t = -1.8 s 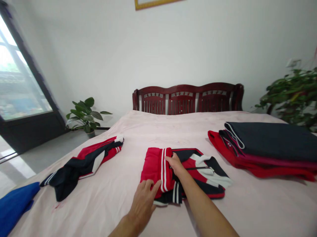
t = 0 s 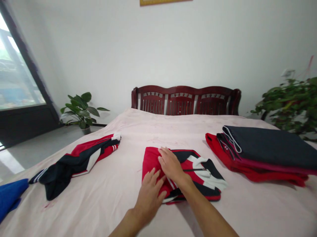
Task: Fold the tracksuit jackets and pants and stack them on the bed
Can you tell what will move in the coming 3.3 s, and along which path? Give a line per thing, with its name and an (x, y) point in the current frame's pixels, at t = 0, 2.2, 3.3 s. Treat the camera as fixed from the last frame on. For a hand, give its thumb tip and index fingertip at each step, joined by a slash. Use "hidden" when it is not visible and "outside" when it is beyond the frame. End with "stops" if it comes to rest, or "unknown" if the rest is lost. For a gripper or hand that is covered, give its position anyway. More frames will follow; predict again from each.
red, navy and white tracksuit jacket: (181, 174) (201, 171) (203, 174)
left hand: (163, 190)/(165, 176) (210, 195)/(208, 176) (192, 181)/(185, 176)
right hand: (160, 157)/(156, 150) (232, 159)/(226, 156) unknown

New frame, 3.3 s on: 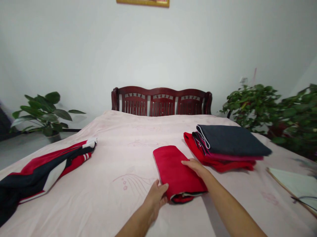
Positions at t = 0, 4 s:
left hand: (168, 181)/(163, 177) (131, 190)/(135, 188)

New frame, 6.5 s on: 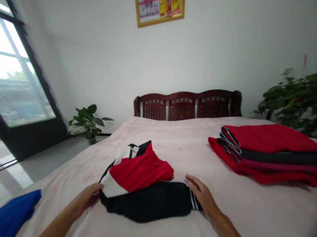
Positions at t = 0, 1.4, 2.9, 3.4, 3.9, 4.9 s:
red, navy and white tracksuit jacket with blue badge: hidden (147, 185) (144, 162) (157, 173) (169, 179) (171, 185)
right hand: (189, 180)/(186, 176) (170, 212)/(163, 197) (180, 144)/(179, 140) (199, 167)/(195, 166) (219, 176)/(214, 170) (231, 184)/(230, 177)

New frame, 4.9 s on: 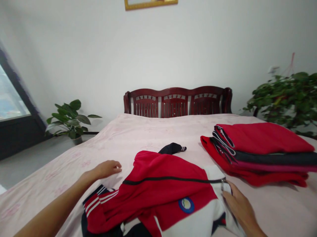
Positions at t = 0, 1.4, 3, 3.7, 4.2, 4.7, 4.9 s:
red, navy and white tracksuit jacket with blue badge: (161, 191) (147, 191) (146, 184) (144, 201) (145, 188) (145, 180) (144, 179)
left hand: (121, 172)/(120, 174) (95, 202)/(101, 190) (84, 224)/(91, 220) (98, 201)/(100, 202) (110, 186)/(110, 178) (117, 171)/(114, 168) (112, 160)/(111, 160)
right hand: (224, 189)/(222, 180) (208, 177)/(208, 170) (207, 210)/(193, 195) (211, 192)/(202, 187) unknown

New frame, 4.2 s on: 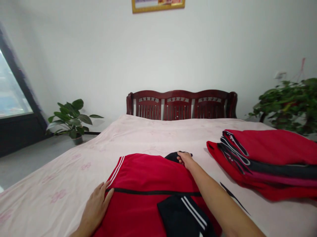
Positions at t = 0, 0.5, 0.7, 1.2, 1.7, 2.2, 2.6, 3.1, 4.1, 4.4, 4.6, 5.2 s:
red, navy and white tracksuit jacket with blue badge: (149, 196) (149, 188) (148, 187) (146, 191) (149, 197) (150, 202) (154, 211) (153, 214) (154, 210) (153, 210) (154, 207) (160, 191)
left hand: (111, 193)/(111, 184) (119, 176)/(115, 172) (113, 164)/(112, 164) (105, 183)/(102, 187) (99, 189)/(96, 186) (92, 207)/(89, 198) (92, 208)/(90, 200) (113, 205)/(118, 191) (125, 206)/(127, 190) (126, 204)/(128, 192) (116, 173)/(119, 173) (122, 154)/(120, 157)

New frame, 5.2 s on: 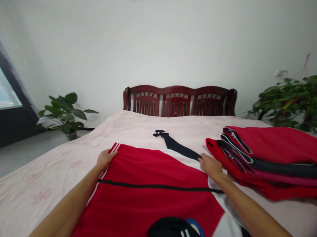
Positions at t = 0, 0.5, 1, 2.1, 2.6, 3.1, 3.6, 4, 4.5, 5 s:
red, navy and white tracksuit jacket with blue badge: (156, 190) (156, 184) (152, 186) (149, 207) (148, 210) (145, 215) (149, 213) (148, 209) (150, 182) (153, 185)
left hand: (116, 150)/(114, 153) (125, 153)/(124, 149) (142, 166)/(140, 156) (124, 207)/(126, 188) (122, 211)/(126, 192) outside outside outside/(68, 236) (91, 184)/(93, 184) (116, 188)/(133, 182)
right hand: (200, 158)/(202, 158) (186, 153)/(184, 149) (163, 153)/(164, 149) outside outside outside outside outside (186, 152)/(182, 151) (146, 199)/(140, 189)

